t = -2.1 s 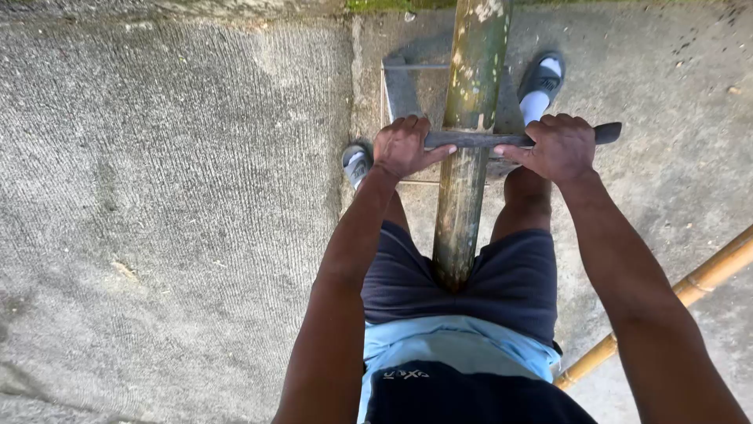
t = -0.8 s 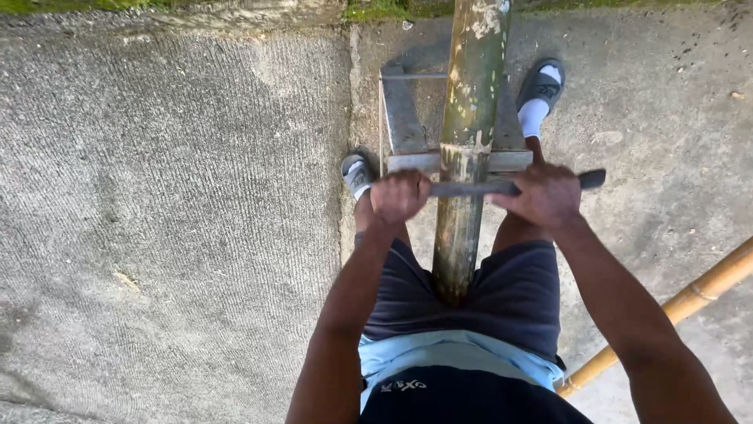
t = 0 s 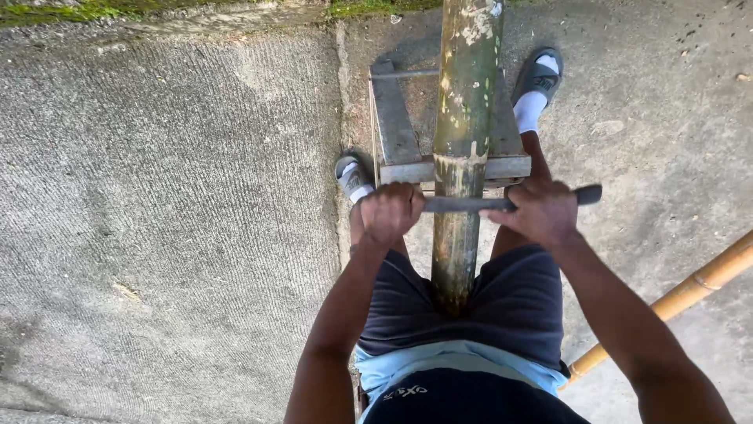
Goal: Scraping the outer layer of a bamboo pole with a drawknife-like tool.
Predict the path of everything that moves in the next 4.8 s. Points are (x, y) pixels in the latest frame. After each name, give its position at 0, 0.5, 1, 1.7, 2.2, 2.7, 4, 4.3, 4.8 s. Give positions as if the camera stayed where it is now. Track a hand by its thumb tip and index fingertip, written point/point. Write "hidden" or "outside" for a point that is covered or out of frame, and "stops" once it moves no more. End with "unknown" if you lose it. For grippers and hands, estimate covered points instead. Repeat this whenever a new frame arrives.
long dark machete blade with handle: (489, 204) (500, 89) (503, 109) (509, 106) (511, 14) (494, 158) (502, 133) (506, 69) (517, 11)
left hand: (416, 188)/(408, 199) (419, 71)/(406, 93) (424, 95)/(416, 110) (426, 88)/(416, 107) outside/(409, 17) (415, 134)/(409, 150) (419, 110)/(411, 124) (420, 47)/(410, 66) outside/(413, 8)
right hand: (483, 217)/(525, 211) (489, 105)/(538, 94) (499, 123)/(537, 108) (500, 118)/(545, 105) (502, 31)/(546, 12) (489, 171)/(531, 159) (495, 147)/(536, 132) (504, 85)/(548, 72) (520, 37)/(556, 15)

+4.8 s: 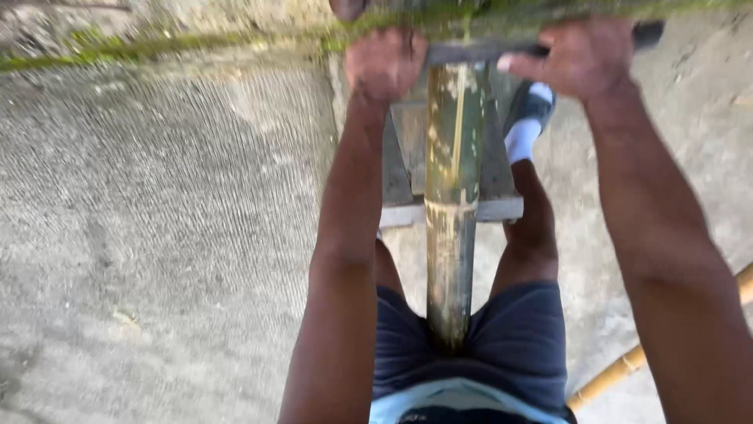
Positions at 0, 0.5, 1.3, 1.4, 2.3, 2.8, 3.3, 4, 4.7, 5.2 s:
long dark machete blade with handle: (508, 52) (490, 187) (501, 66) (498, 123) (503, 50) (490, 169) (495, 131) (494, 191) (508, 23) (514, 193)
left hand: (419, 34)/(402, 50) (412, 165)/(404, 183) (416, 44)/(396, 60) (417, 99)/(405, 113) (407, 25)/(400, 29) (420, 145)/(408, 161) (420, 108)/(406, 133) (423, 171)/(415, 192) (426, 3)/(410, 12) (426, 174)/(424, 182)
right hand: (513, 76)/(549, 51) (488, 195)/(530, 185) (502, 86)/(547, 74) (498, 136)/(542, 125) (511, 57)/(545, 30) (495, 185)/(531, 176) (501, 148)/(538, 140) (498, 201)/(531, 192) (521, 60)/(552, 34) (504, 203)/(544, 193)

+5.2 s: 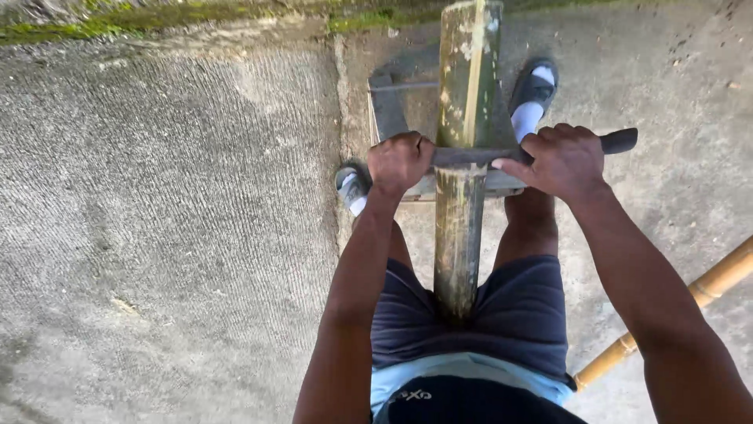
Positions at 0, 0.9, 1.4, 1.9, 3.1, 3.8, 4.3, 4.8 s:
long dark machete blade with handle: (506, 157) (506, 85) (496, 146) (505, 20) (503, 237) (495, 247) (493, 153) (497, 131)
left hand: (422, 141)/(420, 151) (421, 64)/(416, 77) (419, 127)/(414, 144) outside/(410, 8) (436, 204)/(426, 209) (431, 222)/(422, 234) (416, 121)/(400, 132) (422, 111)/(410, 124)
right hand: (497, 166)/(535, 155) (503, 101)/(546, 98) (496, 154)/(532, 149) (507, 41)/(548, 38) (505, 250)/(534, 247) (493, 257)/(526, 253) (488, 164)/(521, 154) (493, 142)/(530, 136)

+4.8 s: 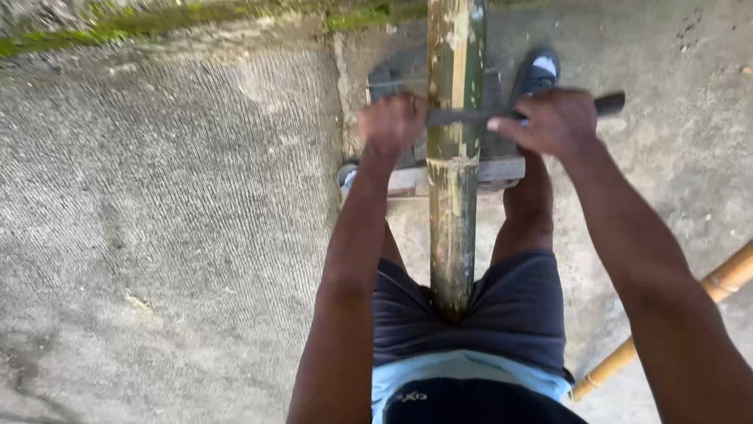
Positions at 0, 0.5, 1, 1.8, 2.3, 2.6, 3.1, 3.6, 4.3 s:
long dark machete blade with handle: (497, 117) (500, 89) (493, 293) (486, 231) (485, 184) (494, 100) (493, 35) (492, 126) (484, 134)
left hand: (418, 97)/(406, 110) (417, 72)/(403, 92) (430, 270)/(423, 277) (414, 203)/(409, 213) (412, 168)/(404, 184) (413, 76)/(406, 97) outside/(400, 15) (421, 102)/(417, 120) (422, 115)/(406, 132)
right hand: (492, 128)/(531, 121) (491, 101)/(534, 93) (492, 301)/(523, 295) (483, 238)/(514, 227) (488, 196)/(520, 193) (491, 116)/(530, 109) (498, 53)/(532, 43) (497, 140)/(523, 134) (493, 146)/(531, 142)

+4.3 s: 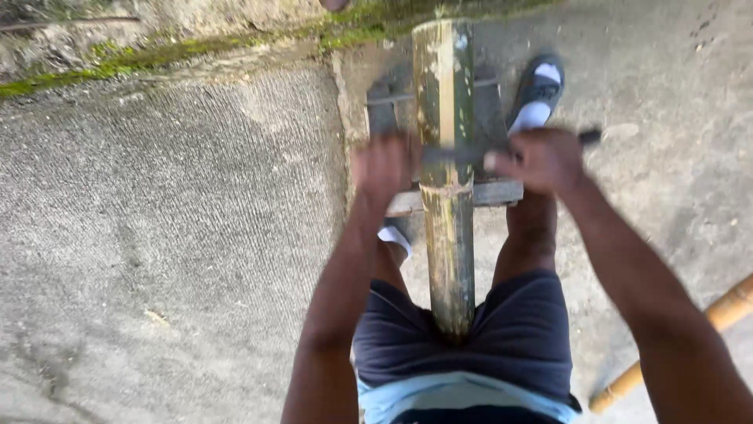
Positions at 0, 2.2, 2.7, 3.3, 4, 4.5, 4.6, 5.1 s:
long dark machete blade with handle: (480, 154) (494, 14) (488, 209) (497, 125) (501, 73) (515, 111) (519, 74) (500, 140)
left hand: (415, 136)/(400, 153) outside/(384, 6) (398, 182)/(400, 195) (393, 116)/(397, 126) (394, 73)/(399, 80) (406, 102)/(407, 112) (403, 66)/(401, 77) (395, 127)/(395, 139)
right hand: (490, 166)/(530, 161) (503, 27)/(535, 1) (477, 222)/(517, 209) (487, 147)/(531, 119) (510, 97)/(544, 45) (585, 92)/(607, 102) (591, 57)/(622, 66) (559, 114)/(589, 131)

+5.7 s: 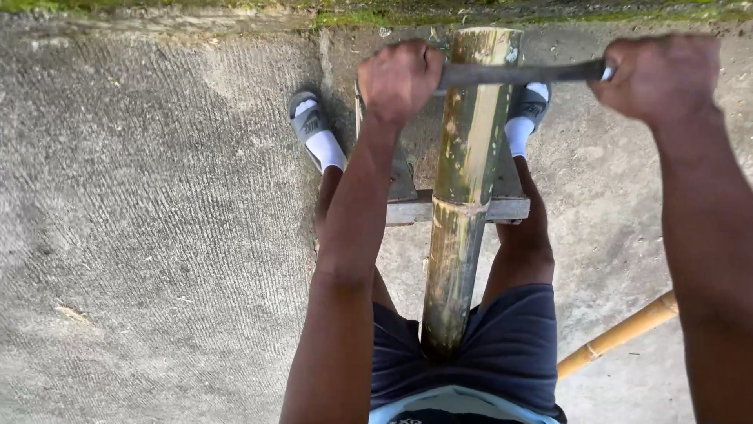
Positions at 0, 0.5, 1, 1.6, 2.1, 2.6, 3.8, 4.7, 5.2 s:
long dark machete blade with handle: (539, 73) (527, 136) (506, 214) (527, 56) (533, 47) (511, 107) (523, 58) (511, 157) (505, 183)
left hand: (432, 48)/(423, 59) (438, 101)/(426, 120) (423, 181)/(417, 194) (431, 14)/(421, 27) (431, 8)/(420, 22) (426, 75)/(416, 91) (461, 59)/(438, 24) (457, 155)/(429, 141) (453, 172)/(427, 164)
right hand: (599, 62)/(623, 76) (587, 127)/(607, 145) (550, 209)/(559, 209) (584, 65)/(602, 79) (585, 53)/(608, 50) (556, 110)/(581, 121) (507, 69)/(529, 56) (493, 161)/(525, 163) (490, 179)/(520, 182)

